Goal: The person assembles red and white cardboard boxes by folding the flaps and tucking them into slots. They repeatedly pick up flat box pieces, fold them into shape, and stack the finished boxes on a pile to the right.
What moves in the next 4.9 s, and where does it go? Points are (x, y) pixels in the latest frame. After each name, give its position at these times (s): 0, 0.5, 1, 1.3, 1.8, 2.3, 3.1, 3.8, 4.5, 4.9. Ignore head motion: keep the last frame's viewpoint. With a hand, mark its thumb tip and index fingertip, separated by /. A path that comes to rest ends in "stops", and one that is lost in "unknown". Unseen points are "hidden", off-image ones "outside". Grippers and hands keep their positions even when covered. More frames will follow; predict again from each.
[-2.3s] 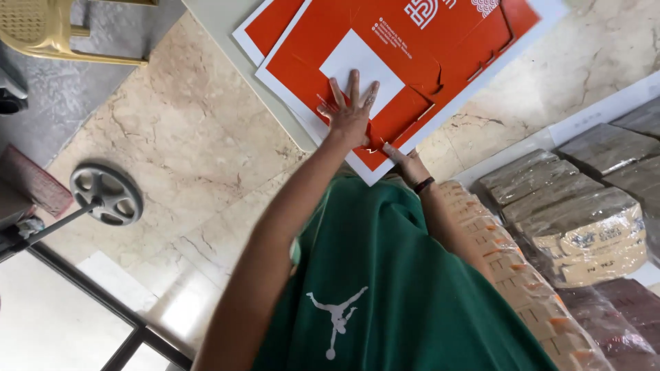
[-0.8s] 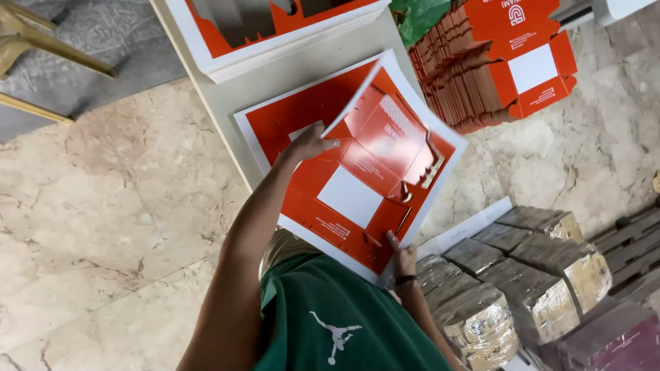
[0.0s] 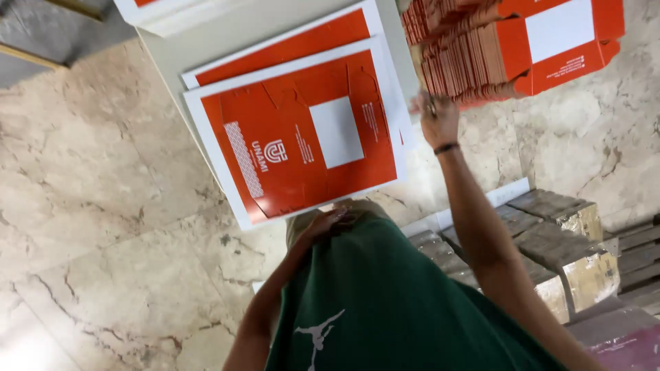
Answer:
white-bordered red cardboard offcut frame: (299, 132) (296, 130) (296, 124) (301, 125) (295, 130) (297, 124) (298, 127) (299, 123) (288, 117) (297, 120)
red UNAMI flat box blanks: (301, 136) (296, 138) (295, 131) (299, 131) (298, 133) (301, 130) (301, 130) (303, 126) (296, 124) (297, 129)
left hand: (360, 204)/(356, 206) (376, 167)/(372, 124) (375, 150)/(374, 115) (354, 149)/(365, 119) (356, 171)/(364, 121) (317, 182)/(325, 132) (308, 161)/(328, 127) (308, 159)/(306, 117) (252, 164)/(223, 144) (247, 181)/(215, 178)
right hand: (414, 95)/(413, 106) (384, 147)/(393, 153) (378, 139)/(384, 150) (410, 143)/(402, 151) (396, 175)/(392, 178) (328, 190)/(325, 181) (333, 174)/(330, 176) (324, 163)/(322, 187) (378, 159)/(378, 166) (372, 104)/(391, 97)

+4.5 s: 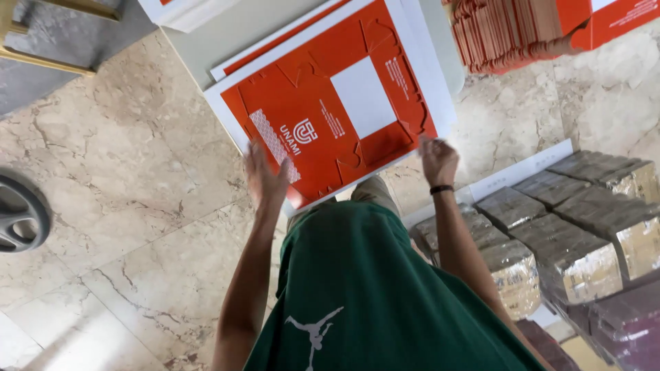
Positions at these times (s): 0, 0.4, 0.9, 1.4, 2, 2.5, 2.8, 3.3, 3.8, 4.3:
white-bordered red cardboard offcut frame: (322, 106) (322, 107) (319, 114) (323, 121) (324, 109) (326, 121) (321, 107) (316, 64) outside outside
red UNAMI flat box blanks: (328, 111) (328, 116) (329, 119) (337, 128) (334, 111) stops
left hand: (290, 157)/(261, 140) (285, 174)/(254, 174) (277, 177)/(241, 172) (278, 183)/(244, 181) (276, 178)/(244, 177) (278, 183)/(247, 179) (275, 181)/(243, 179) (249, 149)/(211, 147) outside outside
right hand: (417, 140)/(416, 147) (406, 83)/(426, 72) (412, 83)/(423, 67) (417, 84)/(427, 63) (423, 79)/(438, 60) (426, 88)/(437, 68) (435, 84)/(447, 62) (437, 27)/outside outside outside

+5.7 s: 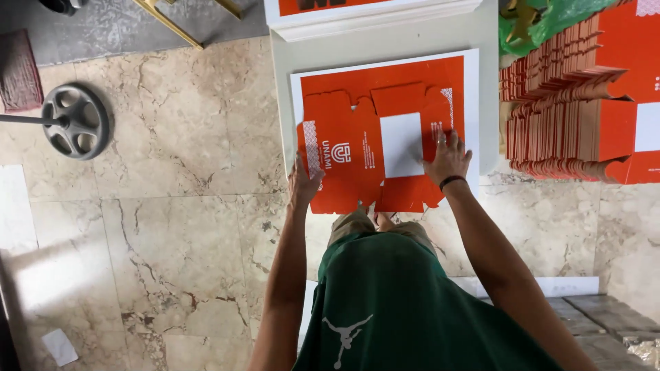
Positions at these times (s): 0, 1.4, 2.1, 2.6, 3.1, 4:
red UNAMI flat box blanks: (371, 150) (365, 159) (362, 167) (361, 160) (587, 112) outside
left hand: (325, 169)/(298, 150) (302, 144)/(280, 121) (293, 154)/(296, 132) (297, 197)/(292, 174) (523, 49)/(528, 27) (606, 35)/(595, 10)
right hand: (421, 160)/(440, 131) (437, 161)/(450, 151) (429, 185)/(442, 176) (430, 157)/(435, 157) (613, 199)/(600, 199) outside

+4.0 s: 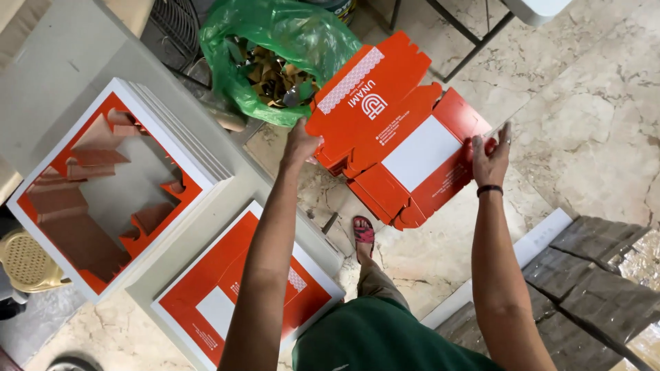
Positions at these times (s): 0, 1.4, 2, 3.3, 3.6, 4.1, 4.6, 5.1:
red UNAMI flat box blanks: (397, 134) (361, 184) stops
red and white die-cut cardboard sheets: (247, 294) (248, 290) (250, 288) (242, 292) (227, 301) (234, 304) (235, 303) (230, 311)
left hand: (321, 140)/(306, 122) (216, 354)/(208, 346) (176, 296)/(174, 288) (169, 299)/(163, 288) (139, 319)/(147, 310) (191, 353)/(191, 342) (200, 363)/(190, 347) outside
right hand: (476, 137)/(506, 125) (348, 275)/(350, 272) (346, 278)/(354, 272) (334, 284)/(344, 276) (334, 285)/(345, 277) (334, 287)/(343, 279) (335, 287)/(345, 276) (338, 277)/(351, 268)

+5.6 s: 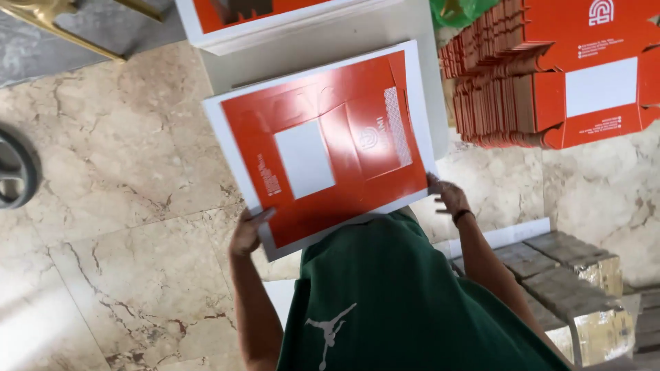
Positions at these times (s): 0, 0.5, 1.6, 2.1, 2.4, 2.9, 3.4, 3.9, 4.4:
left hand: (277, 211)/(275, 200) (278, 202)/(258, 190) (364, 176)/(342, 149) (404, 161)/(381, 121) (399, 163)/(384, 121) (346, 96)/(337, 68) (351, 146)/(373, 112) (339, 165)/(373, 152) (348, 177)/(373, 146)
right hand: (429, 174)/(438, 182) (409, 183)/(411, 186) (413, 178)/(414, 181) (413, 177)/(418, 182) (419, 172)/(433, 183) (404, 105)/(397, 102) (394, 97)/(414, 107) (460, 150)/(446, 155) (374, 189)/(374, 187)

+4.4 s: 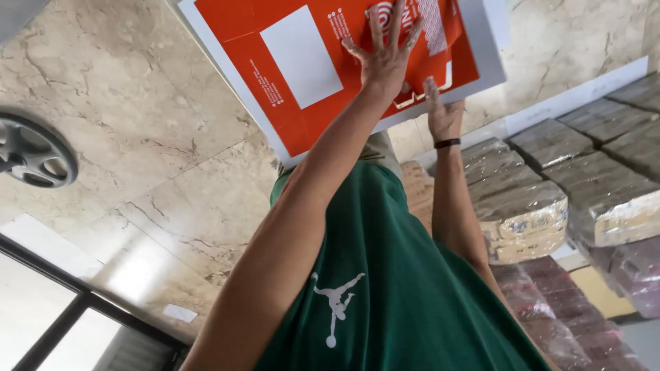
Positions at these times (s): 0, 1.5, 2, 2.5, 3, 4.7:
red and white die-cut cardboard sheets: (345, 52) (373, 30) (361, 48) (361, 53) (365, 40) (346, 54)
left hand: (389, 75)/(421, 17) (353, 95)/(390, 59) (311, 134)/(341, 89) (302, 119)/(336, 78) (306, 103)/(330, 64) (375, 132)/(378, 126)
right hand: (429, 85)/(428, 80) (394, 106)/(397, 95) (326, 138)/(337, 147) (328, 148)/(340, 140) (309, 162)/(327, 142) outside

